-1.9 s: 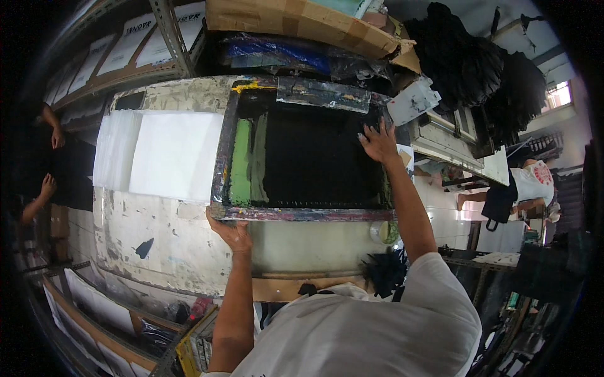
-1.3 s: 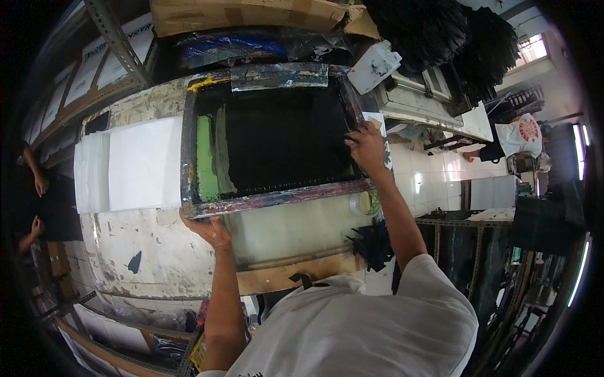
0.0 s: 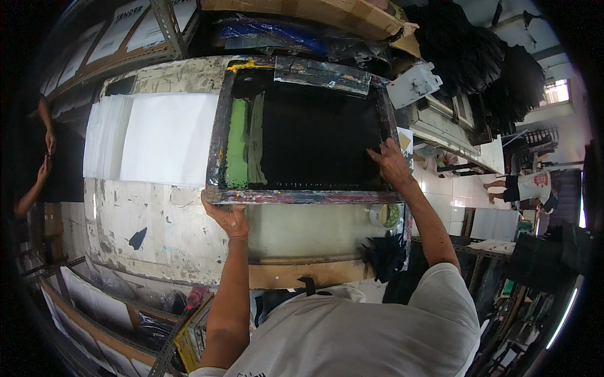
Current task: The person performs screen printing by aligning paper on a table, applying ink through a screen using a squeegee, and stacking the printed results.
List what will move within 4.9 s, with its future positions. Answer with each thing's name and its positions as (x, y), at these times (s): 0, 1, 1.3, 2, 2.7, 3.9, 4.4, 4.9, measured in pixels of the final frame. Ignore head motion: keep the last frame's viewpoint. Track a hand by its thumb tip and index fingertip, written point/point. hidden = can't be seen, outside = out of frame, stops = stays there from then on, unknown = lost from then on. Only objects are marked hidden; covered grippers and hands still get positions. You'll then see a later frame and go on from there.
metal squeegee: (322, 76) (322, 76) (322, 76) (322, 76) (315, 75) (318, 116) (312, 101) (318, 126)
small inky wiping rag: (377, 155) (415, 157) (407, 161) (407, 161) hidden hidden hidden hidden
right hand: (383, 164)/(372, 150) (415, 162)/(416, 153) (412, 211)/(420, 199) (396, 239)/(409, 219) (322, 88)/(317, 54) (324, 131)/(312, 91) (311, 114)/(298, 82) (326, 140)/(312, 99)

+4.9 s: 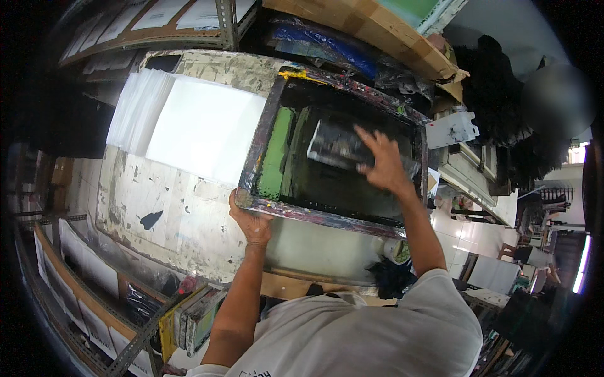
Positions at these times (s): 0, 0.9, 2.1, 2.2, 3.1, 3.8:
paint-stained screen printing frame: (340, 153) (336, 154) (369, 153) (372, 151) (357, 158) (361, 155)
metal squeegee: (359, 154) (366, 97) (381, 99) stops
black cloth scrap: hidden hidden (426, 260) (430, 236) hidden hidden
left hand: (273, 214)/(236, 190) (271, 216)/(230, 193) (252, 167)/(217, 147) (255, 167)/(221, 142) (240, 186)/(202, 162) (240, 181)/(201, 157)
right hand: (361, 167)/(358, 126) (365, 105)/(368, 75) (409, 256)/(424, 251) (420, 234)/(431, 229) (403, 185)/(397, 177) (405, 180)/(405, 175)

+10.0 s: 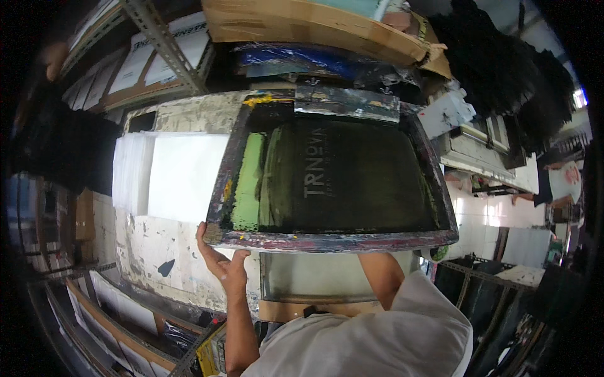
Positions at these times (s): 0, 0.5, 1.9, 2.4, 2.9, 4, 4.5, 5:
paint-stained screen printing frame: (332, 174) (338, 175) (312, 196) (337, 118) (370, 83) (353, 111) (335, 143) (347, 150)
paper sheet with black and pink test prints: hidden hidden hidden (229, 292) (227, 280) (221, 330) outside (359, 266)
left hand: (252, 245)/(201, 224) (246, 243)/(202, 218) (260, 216)/(180, 209) (279, 319)/(270, 319) (236, 267)/(225, 270) (236, 315)/(237, 307) (269, 314)/(230, 298) (387, 207)/(365, 174)

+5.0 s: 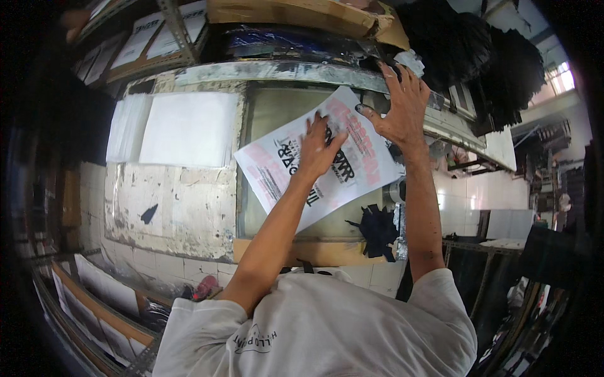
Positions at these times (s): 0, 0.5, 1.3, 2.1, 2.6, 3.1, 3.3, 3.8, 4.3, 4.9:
paint-stained screen printing frame: (302, 74) (305, 62) (311, 55) (327, 62) (322, 60) (274, 74) (290, 100) (286, 105) (285, 104) (286, 79)
paper sheet with black and pink test prints: (316, 158) (299, 143) (306, 133) (309, 124) (311, 126) (280, 130) (280, 130) (286, 149) (298, 144) (305, 122)
left hand: (347, 138)/(327, 116) (317, 134)/(310, 121) (371, 195)/(377, 190) (312, 149)/(312, 126) (328, 158)/(321, 128) (351, 225)/(352, 187) (254, 158)/(214, 139) (261, 167)/(246, 150) (269, 173)/(263, 155) (264, 157)/(259, 152)
right hand: (362, 109)/(383, 65) (365, 93)/(386, 50) (363, 81)/(390, 35) (361, 94)/(384, 47) (362, 89)/(387, 44) (361, 97)/(371, 59) (379, 132)/(386, 108) (366, 142)/(372, 118) (375, 130)/(381, 103) (380, 96)/(381, 67)

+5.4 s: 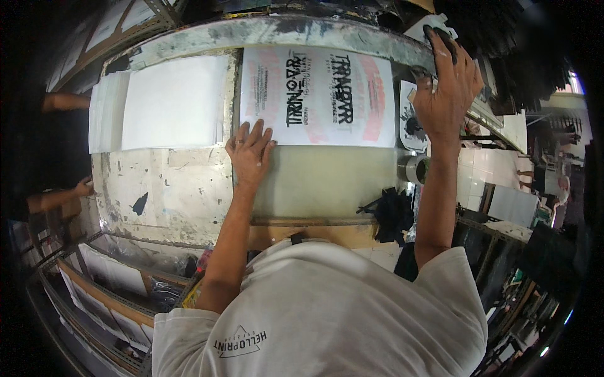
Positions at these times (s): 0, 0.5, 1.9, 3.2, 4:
paint-stained screen printing frame: (283, 36) (306, 64) (300, 87) (297, 88) (304, 88)
metal squeegee: (281, 8) (281, 8) (300, 27) (300, 20) (299, 123)
paper sheet with black and pink test prints: (316, 97) (314, 131) hidden hidden hidden
left hand: (272, 141)/(269, 130) (230, 141)/(186, 130) (232, 163)/(204, 149) (232, 161)/(206, 148) (233, 162)/(208, 146)
right hand: (416, 65)/(428, 33) (396, 128)/(406, 94) (319, 43)/(310, 31) (320, 32)/(312, 20) (323, 136)/(309, 108)

